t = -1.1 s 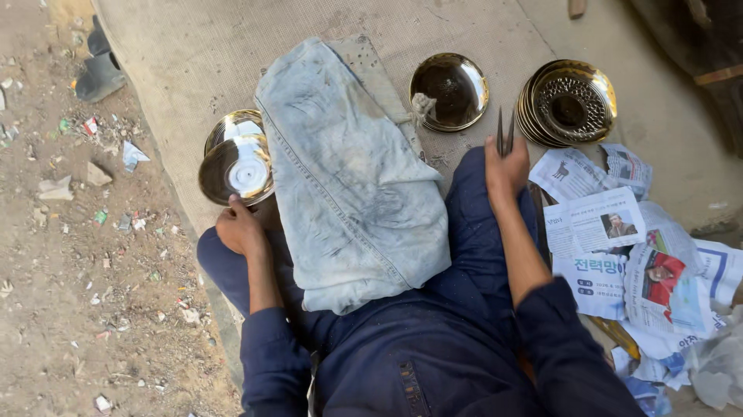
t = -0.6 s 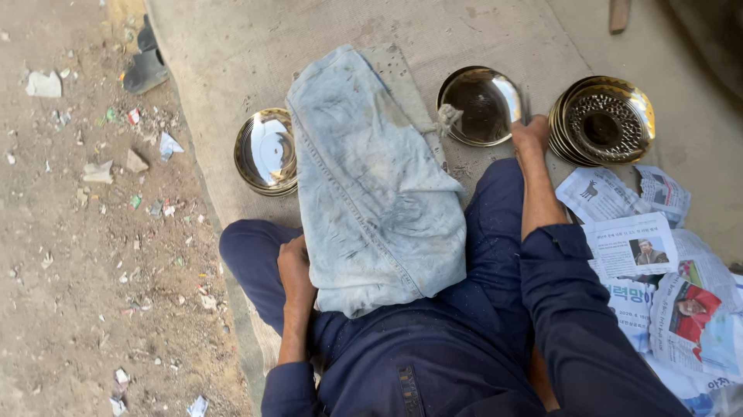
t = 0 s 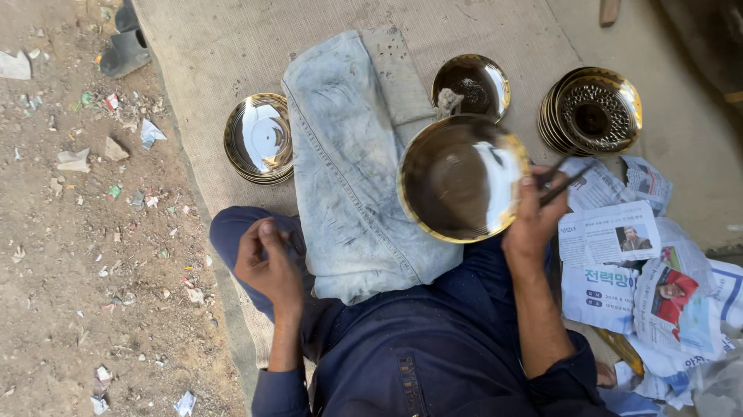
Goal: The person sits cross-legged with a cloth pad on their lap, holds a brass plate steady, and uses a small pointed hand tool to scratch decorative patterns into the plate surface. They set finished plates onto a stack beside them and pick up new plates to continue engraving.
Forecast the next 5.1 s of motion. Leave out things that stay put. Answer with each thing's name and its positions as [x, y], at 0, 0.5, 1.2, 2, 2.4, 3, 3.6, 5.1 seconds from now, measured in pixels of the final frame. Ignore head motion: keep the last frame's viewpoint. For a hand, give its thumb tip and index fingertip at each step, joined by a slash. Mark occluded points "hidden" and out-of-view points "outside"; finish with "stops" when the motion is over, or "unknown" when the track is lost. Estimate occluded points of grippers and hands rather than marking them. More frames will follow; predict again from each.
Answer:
shiny brass plate: [462, 178] [441, 194] [403, 193] [406, 191] [404, 192] [404, 196] [403, 197] [408, 206]
two-pronged metal engraving tool: [561, 185] [535, 189] [497, 195] [427, 200] [426, 198] [420, 179] [420, 182] [427, 196]
left hand: [266, 225]/[272, 220] [396, 172]/[396, 152] [374, 179]/[350, 137] [413, 207]/[367, 149] [412, 207]/[367, 149] [381, 150]/[367, 158] [388, 142]/[371, 148] [371, 172]/[357, 189]
right hand: [526, 181]/[531, 177] [495, 198]/[498, 183] [464, 197]/[488, 168] [436, 225]/[431, 186] [434, 226]/[428, 184] [426, 200]/[414, 166] [425, 205]/[430, 177] [427, 217]/[435, 186]

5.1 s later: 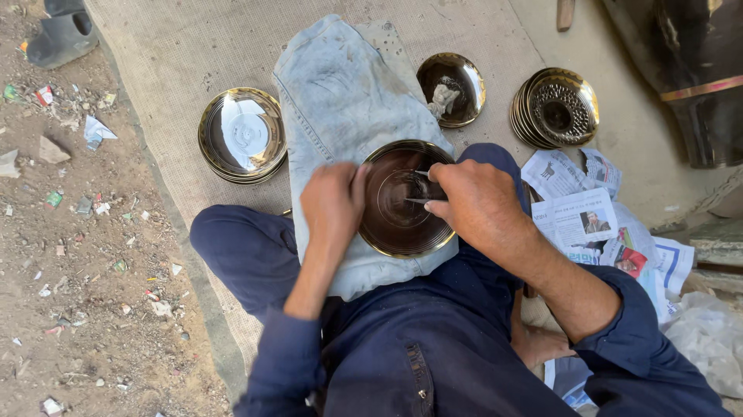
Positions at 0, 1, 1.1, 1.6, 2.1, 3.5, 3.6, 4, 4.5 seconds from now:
shiny brass plate: [409, 198] [222, 158] [240, 143] [244, 134] stops
shiny brass plate: [450, 89] [450, 89] [450, 89] [462, 94] [563, 132] [402, 187] stops
two-pronged metal engraving tool: [427, 188] [511, 162] [508, 128] [501, 92] [574, 187] [435, 192] [436, 193] [420, 178] [423, 179]
left hand: [370, 165]/[354, 183] [212, 183]/[231, 195] [230, 167]/[246, 184] [281, 210]/[278, 208] [249, 239]/[260, 236] [411, 201]/[358, 149] [412, 201]/[358, 148] [383, 150]/[371, 140] [358, 177]/[349, 194]
right hand: [428, 207]/[434, 178] [491, 156]/[499, 158] [492, 127]/[498, 129] [490, 96]/[496, 96] [590, 155]/[594, 156] [442, 215]/[439, 177] [441, 215]/[438, 177] [435, 202]/[412, 165] [430, 199]/[419, 165]

